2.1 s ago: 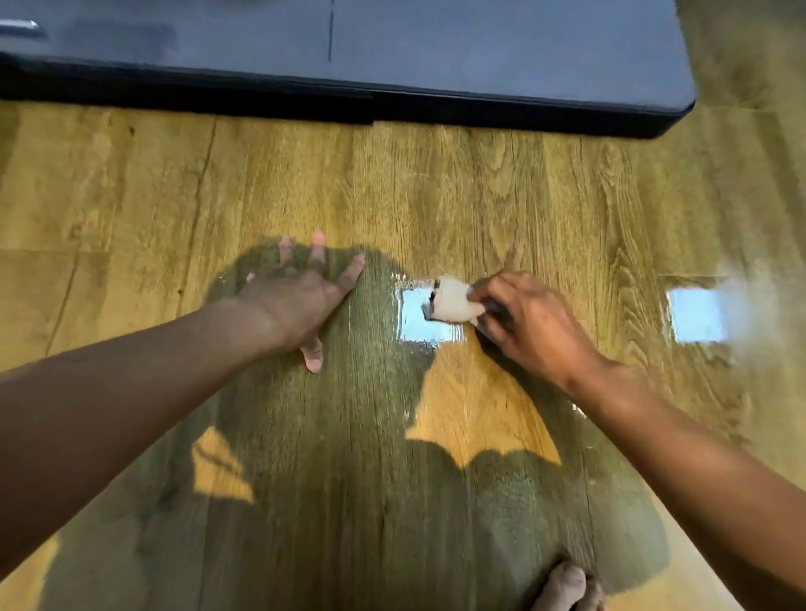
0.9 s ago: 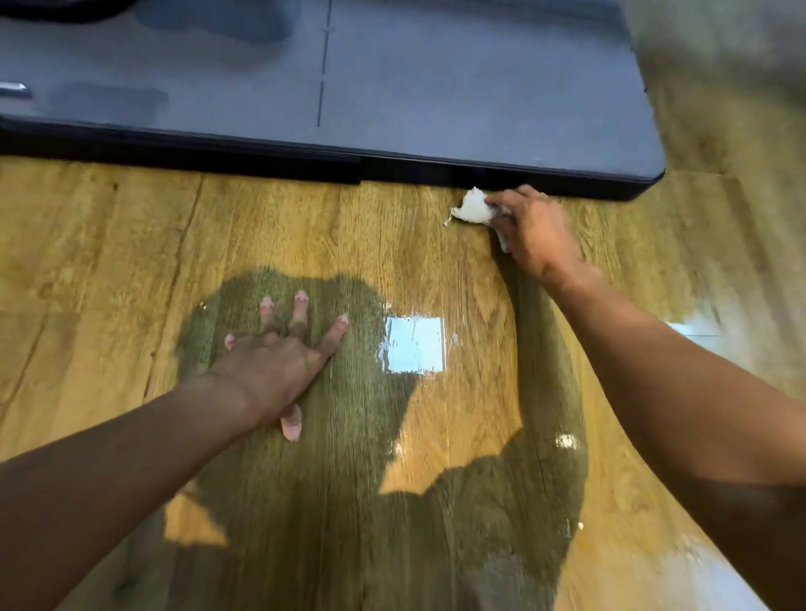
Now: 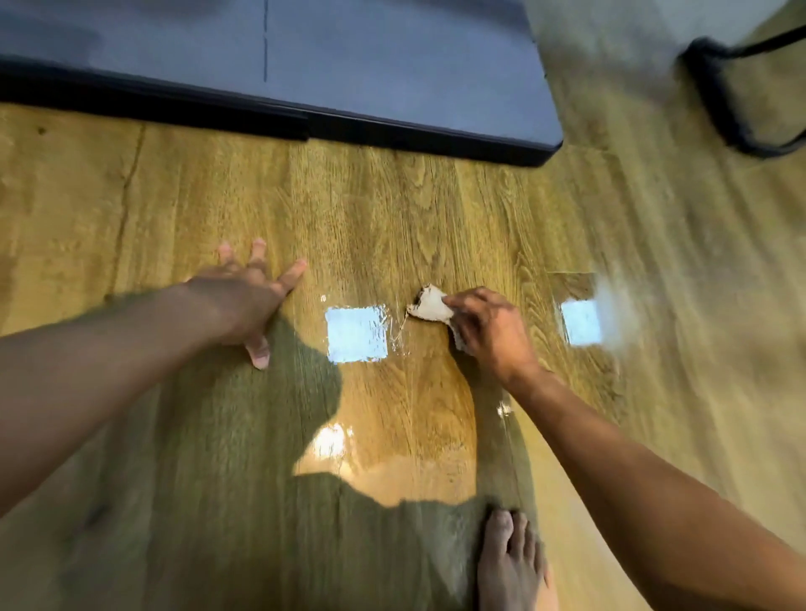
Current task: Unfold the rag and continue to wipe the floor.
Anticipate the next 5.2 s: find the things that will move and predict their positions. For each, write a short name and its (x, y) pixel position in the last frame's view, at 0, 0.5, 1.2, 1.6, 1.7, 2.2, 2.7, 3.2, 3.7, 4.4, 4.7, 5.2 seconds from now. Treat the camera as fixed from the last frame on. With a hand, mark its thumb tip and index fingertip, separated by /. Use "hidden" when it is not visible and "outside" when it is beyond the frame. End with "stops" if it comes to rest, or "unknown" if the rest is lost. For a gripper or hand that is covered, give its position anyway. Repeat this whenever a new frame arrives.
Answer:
small white rag: (432, 306) (447, 335) (443, 332) (434, 184) (428, 212) (434, 220) (456, 273) (471, 323) (486, 347) (496, 334) (486, 193) (486, 173)
left hand: (262, 362)/(302, 254) (316, 362)/(298, 271) (352, 333)/(362, 238) (354, 333)/(360, 236) (353, 333)/(361, 237) (353, 330)/(361, 235) (356, 332)/(361, 237) (358, 331)/(364, 233) (365, 329)/(360, 234) (417, 321)/(419, 221) (416, 322)/(417, 222) (412, 325)/(414, 223)
right hand: (457, 320)/(446, 307) (477, 343)/(462, 329) (470, 317)/(451, 307) (448, 198)/(439, 187) (447, 223)/(437, 213) (460, 219)/(446, 204) (480, 272)/(465, 259) (492, 325)/(480, 307) (512, 356)/(498, 338) (523, 321)/(503, 312) (508, 196)/(493, 180) (507, 178)/(498, 165)

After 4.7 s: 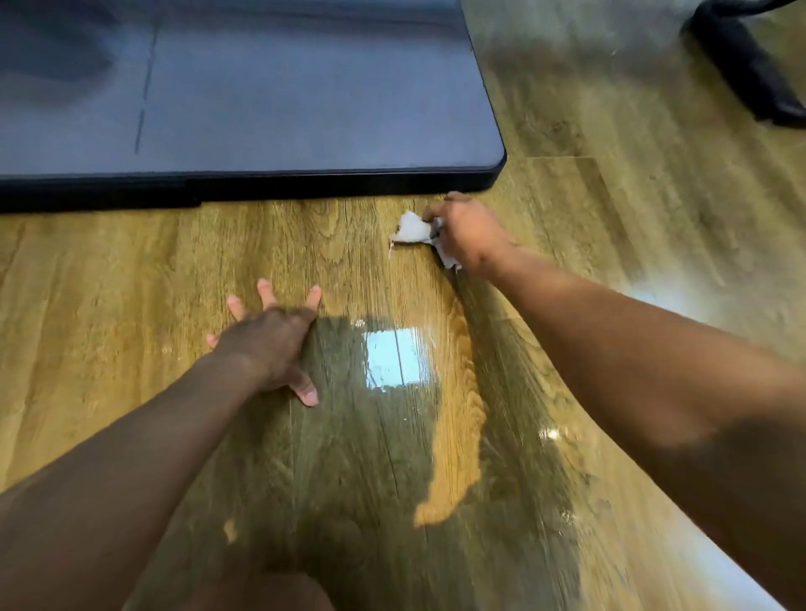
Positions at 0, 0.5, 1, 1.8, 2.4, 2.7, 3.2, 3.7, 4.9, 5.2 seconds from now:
small white rag: (417, 232) (416, 208) (431, 257) (467, 437) (466, 362) (475, 402) (465, 209) (494, 280) (536, 478) (557, 422)
left hand: (316, 402)/(319, 282) (313, 405)/(317, 282) (311, 402)/(315, 281) (356, 389)/(366, 292) (374, 383)/(386, 276) stops
right hand: (442, 233)/(424, 216) (440, 212)/(430, 197) (455, 255)/(439, 241) (495, 430)/(476, 410) (496, 356)/(481, 338) (506, 387)/(489, 370) (493, 212)/(480, 199) (524, 307)/(512, 288) (552, 477)/(541, 456) (573, 397)/(571, 372)

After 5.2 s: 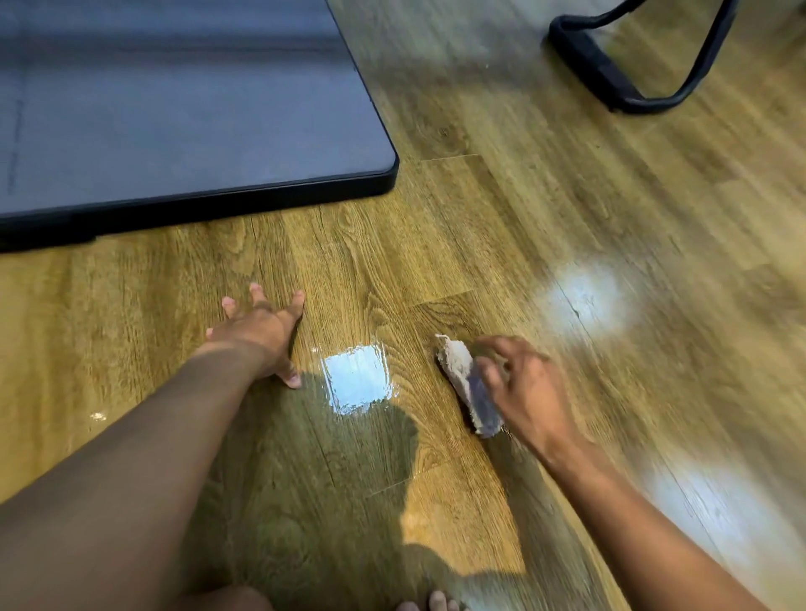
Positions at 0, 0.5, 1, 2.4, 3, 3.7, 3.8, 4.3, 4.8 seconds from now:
small white rag: (469, 384) (469, 381) (432, 314) (362, 228) (358, 310) (359, 334) (367, 383) (343, 424) (307, 392)
left hand: (296, 381)/(299, 284) (291, 384)/(300, 286) (295, 385)/(301, 286) (299, 375)/(299, 283) (284, 397)/(296, 289) (191, 424)/(209, 308) (193, 427)/(208, 309) (198, 425)/(207, 309) (198, 423)/(202, 308)
right hand: (478, 359)/(474, 338) (491, 359)/(480, 337) (429, 341)/(424, 309) (367, 260)/(358, 238) (368, 353)/(356, 319) (377, 379)/(363, 347) (378, 436)/(367, 396) (360, 495)/(336, 444) (319, 446)/(303, 405)

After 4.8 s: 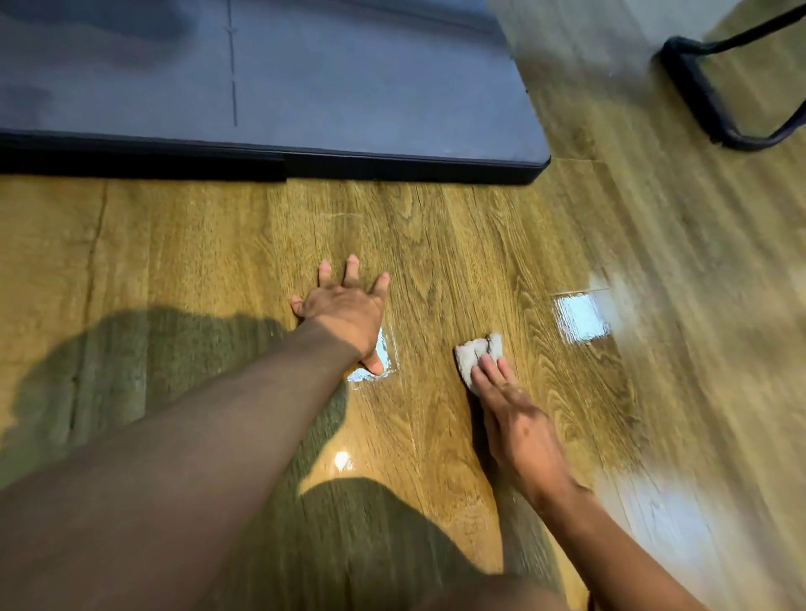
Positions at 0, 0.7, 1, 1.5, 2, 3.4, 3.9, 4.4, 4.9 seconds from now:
small white rag: (477, 358) (434, 241) (431, 260) (405, 243) (403, 307) (378, 457) (339, 419) (316, 328) (309, 269)
left hand: (379, 369)/(383, 265) (380, 370)/(383, 265) (354, 362)/(380, 271) (284, 369)/(279, 271) (284, 371)/(279, 270) (289, 370)/(269, 278) (262, 404)/(264, 286) stops
right hand: (487, 407)/(474, 369) (448, 266)/(429, 239) (451, 294)/(432, 258) (427, 269)/(403, 241) (438, 341)/(403, 303) (418, 487)/(383, 462) (380, 423)/(342, 401) (358, 347)/(322, 325) (345, 276)/(319, 257)

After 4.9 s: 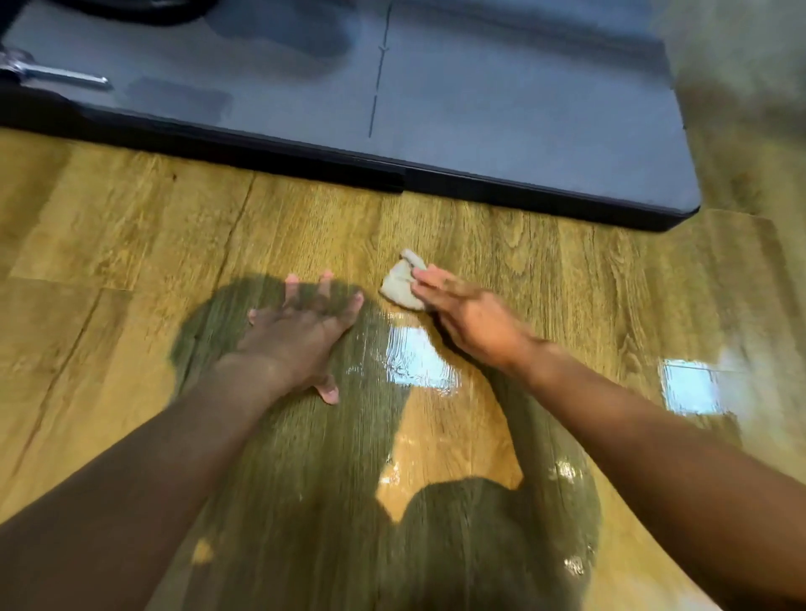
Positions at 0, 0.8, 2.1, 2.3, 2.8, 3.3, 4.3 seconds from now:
small white rag: (404, 282) (384, 248) (326, 469) (337, 422) (298, 466) (281, 433) (310, 229)
left hand: (335, 398)/(358, 287) (332, 396)/(358, 287) (277, 411)/(314, 299) (279, 412)/(315, 299) (232, 405)/(283, 298) (205, 411)/(255, 293) (206, 407)/(241, 282)
right hand: (437, 296)/(416, 272) (417, 265)/(391, 244) (379, 497)/(342, 484) (378, 458)/(349, 430) (338, 481)/(306, 460) (327, 450)/(300, 430) (342, 237)/(318, 218)

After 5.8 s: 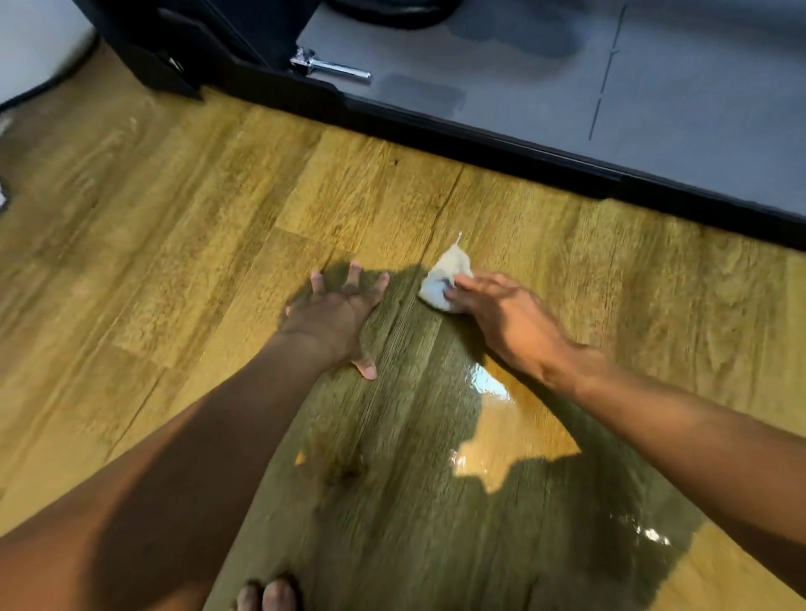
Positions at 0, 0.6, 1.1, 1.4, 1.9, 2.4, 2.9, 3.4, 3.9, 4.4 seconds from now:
small white rag: (445, 280) (420, 364) (405, 374) (346, 490) (345, 412) (372, 344) (410, 243) (432, 184) (396, 207) (363, 286)
left hand: (370, 377)/(385, 271) (368, 374)/(386, 272) (361, 379)/(378, 281) (307, 381)/(321, 278) (315, 376)/(322, 277) (314, 377)/(321, 274) (315, 378)/(321, 276) (312, 373)/(320, 273) (312, 376)/(321, 275) (294, 376)/(307, 279)
right hand: (474, 324)/(448, 303) (472, 388)/(436, 356) (432, 414)/(409, 388) (387, 511)/(355, 499) (391, 431)/(357, 413) (416, 353)/(386, 331) (420, 269)/(413, 249) (463, 195)/(448, 178) (430, 223)/(404, 206) (399, 308)/(367, 283)

